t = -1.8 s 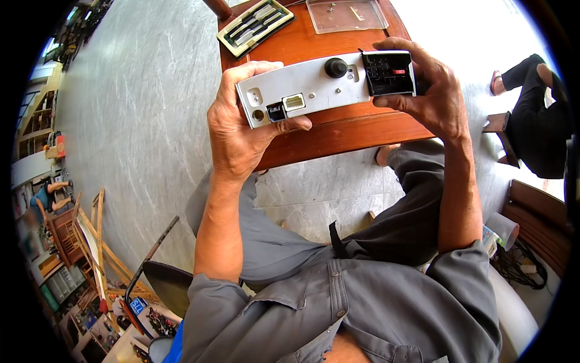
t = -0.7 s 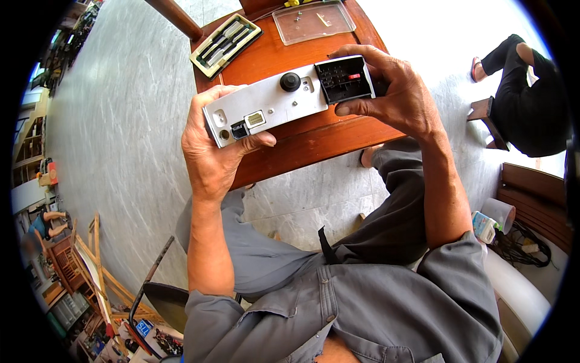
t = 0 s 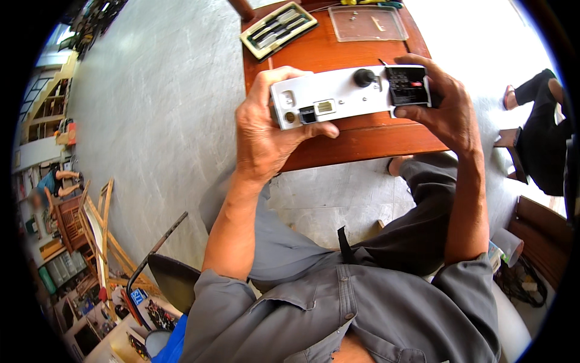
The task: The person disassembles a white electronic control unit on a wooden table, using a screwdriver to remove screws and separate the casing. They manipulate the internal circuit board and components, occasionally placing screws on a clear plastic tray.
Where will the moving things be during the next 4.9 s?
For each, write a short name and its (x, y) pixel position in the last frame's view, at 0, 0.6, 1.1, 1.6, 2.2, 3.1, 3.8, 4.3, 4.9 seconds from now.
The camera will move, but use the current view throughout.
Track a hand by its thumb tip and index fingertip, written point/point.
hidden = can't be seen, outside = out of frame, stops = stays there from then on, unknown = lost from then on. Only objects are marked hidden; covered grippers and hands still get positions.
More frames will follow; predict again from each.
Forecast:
white electronic control unit with green circuit board: (351, 94) (354, 94) (354, 91) (355, 90) (353, 89) (351, 91) (353, 86) (350, 83) (361, 90)
left hand: (338, 130)/(305, 79) (345, 132)/(310, 80) (343, 125)/(306, 76) (341, 116)/(305, 71) (329, 106)/(297, 70) (345, 119)/(294, 69) (341, 114)/(302, 62) (331, 116)/(310, 68) (346, 125)/(324, 80)
right hand: (393, 116)/(399, 60) (396, 115)/(404, 60) (396, 114)/(405, 60) (395, 113)/(403, 58) (394, 112)/(403, 59) (390, 115)/(397, 56) (401, 100)/(401, 51) (394, 91)/(393, 57) (421, 89)/(417, 43)

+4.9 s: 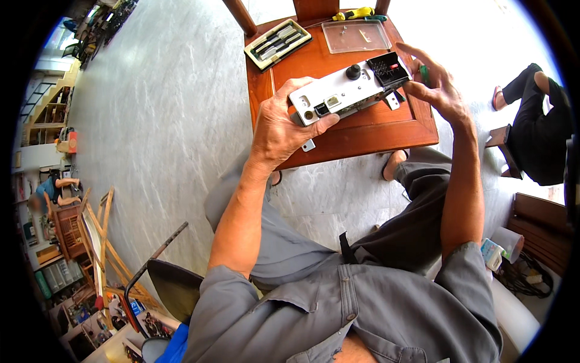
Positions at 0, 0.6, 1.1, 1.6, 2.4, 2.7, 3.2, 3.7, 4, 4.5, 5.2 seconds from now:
white electronic control unit with green circuit board: (351, 91) (355, 102) (351, 98) (330, 87) (323, 81) (323, 81) (324, 79) (328, 79) (326, 79) (328, 79) (338, 76)
black precision screwdriver with green cap: (424, 74) (442, 88) (443, 86) (419, 66) (416, 59) (418, 62) (408, 59) (388, 65) (403, 54) (445, 25) (291, 41)
left hand: (339, 121)/(319, 84) (343, 132)/(327, 88) (338, 128)/(320, 86) (321, 109)/(297, 77) (306, 99)/(284, 67) (302, 96)/(282, 58) (297, 95)/(277, 61) (305, 96)/(284, 62) (307, 98)/(287, 61) (312, 95)/(290, 67) (334, 103)/(306, 74)
right hand: (403, 87)/(399, 49) (432, 67)/(422, 45) (454, 50)/(447, 34) (427, 44)/(421, 32) (419, 47)/(422, 34) (420, 49)/(423, 35) (402, 56)/(398, 47) (389, 67)/(388, 65) (390, 86)/(396, 84) (427, 23)/(430, 18) (268, 12)/(279, 2)

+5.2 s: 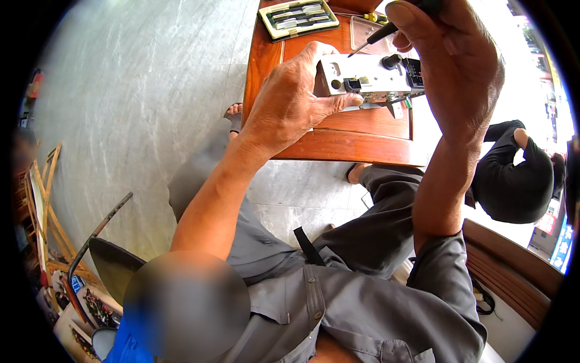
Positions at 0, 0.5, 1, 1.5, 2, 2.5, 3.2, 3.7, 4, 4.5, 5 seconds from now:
white electronic control unit with green circuit board: (372, 79) (363, 76) (362, 75) (363, 76) (362, 77) (360, 77) (363, 79) (369, 81) stops
black precision screwdriver with green cap: (385, 32) (367, 40) (365, 41) (364, 42) (364, 43) (363, 48) (362, 43) (366, 38) (371, 38) (373, 40) (366, 34)
left hand: (358, 105)/(334, 62) (358, 103)/(329, 61) (360, 100)/(327, 64) (360, 103)/(330, 62) (358, 102)/(332, 64) (361, 100)/(334, 57) (357, 103)/(326, 61) (362, 98)/(334, 59) (364, 95)/(333, 58) (371, 97)/(334, 54) (373, 95)/(339, 48)
right hand: outside (370, 8)/(380, 9) (371, 6)/(378, 10) (368, 13)/(371, 8) (365, 12)/(378, 6) (360, 18)/outside (351, 10)/(376, 29) (369, 26)/(381, 33) (375, 25)/(387, 32) (385, 32)/(412, 41) (382, 25)/(396, 23)

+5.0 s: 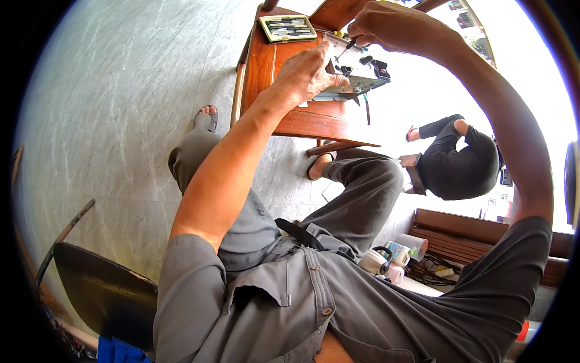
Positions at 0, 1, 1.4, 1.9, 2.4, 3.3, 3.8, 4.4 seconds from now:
black precision screwdriver with green cap: (352, 43) (353, 43) (352, 44) (355, 46) (341, 52) (351, 38) (354, 41) (355, 42)
left hand: (348, 85)/(323, 52) (344, 84)/(321, 49) (342, 87)/(319, 53) (347, 87)/(332, 52) (344, 43)/(347, 34) (351, 44)/(347, 33) stops
right hand: (364, 37)/(371, 37) (346, 25)/(351, 24) (356, 20)/(351, 21) (363, 27)/(362, 31) (347, 29)/(350, 25) (363, 19)/(363, 27) (369, 24)/(363, 24) (373, 26)/(367, 23)

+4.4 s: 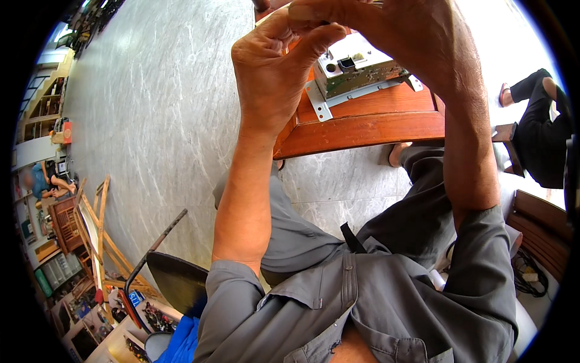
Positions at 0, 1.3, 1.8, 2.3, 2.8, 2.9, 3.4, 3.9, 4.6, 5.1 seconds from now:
black precision screwdriver with green cap: (324, 24) (327, 24) (327, 21) (333, 33) (332, 40) (332, 41) hidden hidden outside (346, 16)
left hand: (331, 31)/(326, 13) (340, 40)/(331, 26) (324, 59)/(317, 55) (325, 60)/(319, 60) (331, 59)/(316, 57) (329, 61)/(315, 56) (334, 66)/(320, 51) (335, 69)/(322, 53) (331, 57)/(317, 58) (330, 61)/(314, 59)
right hand: outside (315, 0)/outside outside (328, 15)/(338, 0) (328, 14)/(330, 3) (329, 15)/(327, 2) (326, 22)/outside (335, 18)/outside outside (350, 3)/outside

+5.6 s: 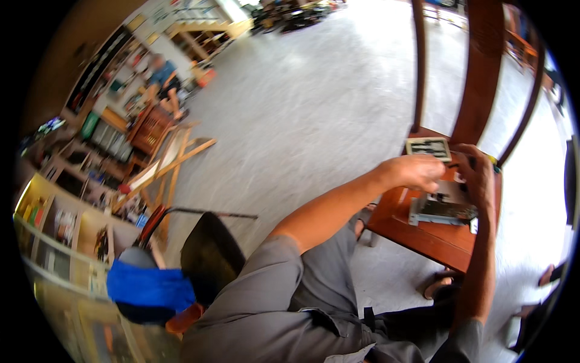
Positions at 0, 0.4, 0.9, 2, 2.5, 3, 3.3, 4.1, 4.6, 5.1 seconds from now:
black precision screwdriver with green cap: (455, 164) (458, 162) hidden (456, 162) (456, 160) (461, 166) (462, 165) (462, 169) (463, 173) (464, 173)
left hand: (436, 189)/(430, 180) (438, 184)/(430, 176) (433, 167)/(430, 167) (401, 172)/(396, 175) (401, 175)/(394, 184) (402, 178)/(392, 184) (402, 178)/(396, 181) (417, 168)/(411, 175) (423, 159)/(422, 170) (424, 155)/(423, 164)
right hand: (461, 154)/(458, 150) (463, 150)/(459, 146) (463, 153)/(459, 149) (461, 152)/(459, 148) (460, 152)/(458, 148) (466, 156)/(463, 153) (469, 154)/(465, 152) (469, 156)/(465, 155) (471, 161)/(467, 158) (473, 162)/(469, 158)

